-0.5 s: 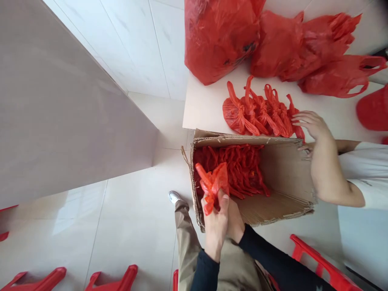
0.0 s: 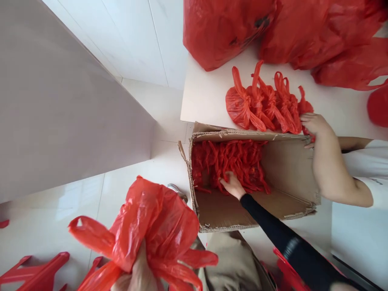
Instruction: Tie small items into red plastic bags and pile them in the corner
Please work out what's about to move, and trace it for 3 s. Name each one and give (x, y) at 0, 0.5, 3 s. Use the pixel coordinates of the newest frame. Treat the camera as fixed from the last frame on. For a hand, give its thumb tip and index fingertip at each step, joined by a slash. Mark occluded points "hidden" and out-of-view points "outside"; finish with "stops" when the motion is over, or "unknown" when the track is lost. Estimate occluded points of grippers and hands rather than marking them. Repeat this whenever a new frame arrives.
bunch of tied red plastic bags: (152, 230) (144, 249) (136, 235)
bunch of tied red plastic bags: (238, 176) (227, 179) (254, 178)
left hand: (148, 230)/(145, 237) (146, 252)/(139, 256) (141, 232)/(132, 237)
right hand: (221, 179)/(223, 176) (227, 180)/(230, 177) (254, 179)/(257, 185)

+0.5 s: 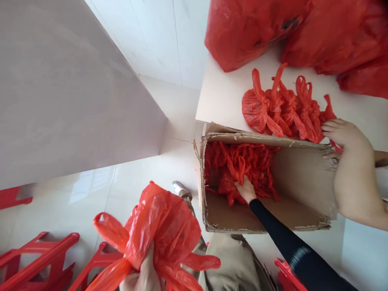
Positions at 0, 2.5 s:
bunch of tied red plastic bags: (159, 234) (151, 221)
bunch of tied red plastic bags: (238, 179) (266, 181)
left hand: (161, 238)/(153, 240) (155, 219)/(147, 222)
right hand: (237, 180)/(240, 178) (266, 183)/(269, 188)

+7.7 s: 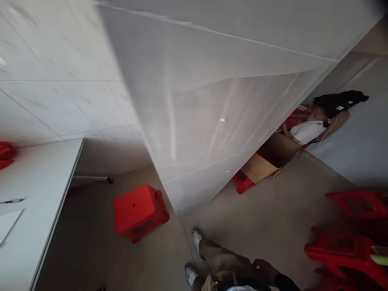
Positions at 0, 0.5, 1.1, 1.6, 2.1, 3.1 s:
right hand: (252, 263)/(255, 266) (293, 220)/(293, 221) (285, 150)/(284, 152) (261, 151)/(261, 152) unknown

